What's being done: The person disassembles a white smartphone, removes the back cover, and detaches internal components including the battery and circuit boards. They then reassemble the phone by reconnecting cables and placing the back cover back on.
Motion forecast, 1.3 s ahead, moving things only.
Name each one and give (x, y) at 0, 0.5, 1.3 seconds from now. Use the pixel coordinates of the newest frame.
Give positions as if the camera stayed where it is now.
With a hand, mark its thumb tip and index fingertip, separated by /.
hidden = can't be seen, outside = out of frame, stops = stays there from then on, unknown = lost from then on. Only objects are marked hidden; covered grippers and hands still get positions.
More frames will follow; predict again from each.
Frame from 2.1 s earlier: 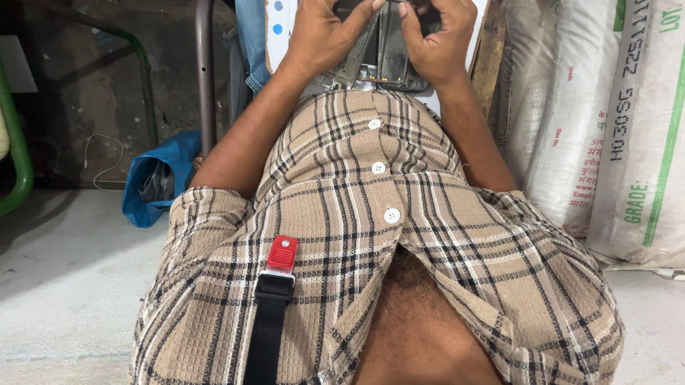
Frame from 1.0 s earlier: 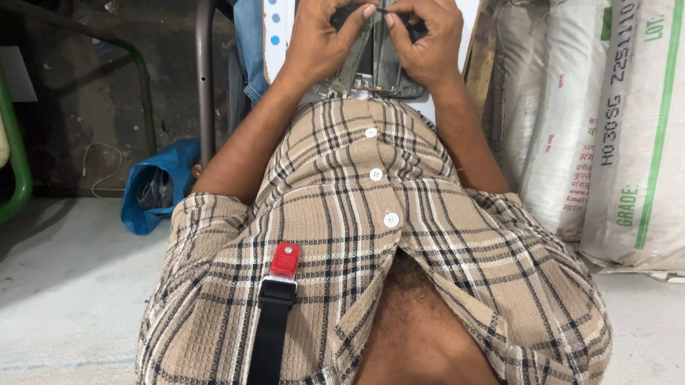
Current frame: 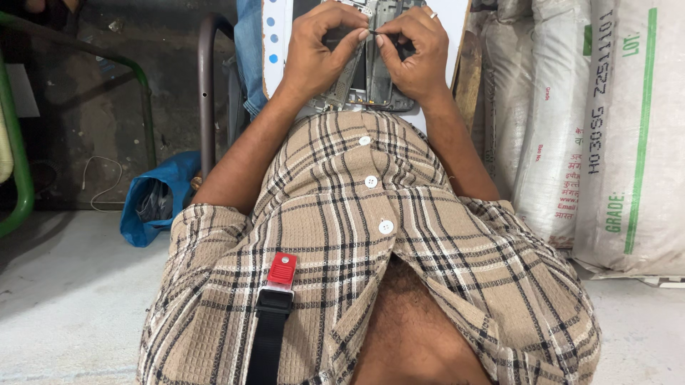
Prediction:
right hand: (378, 36)/(382, 33) (379, 37)/(383, 34) (403, 29)/(404, 22)

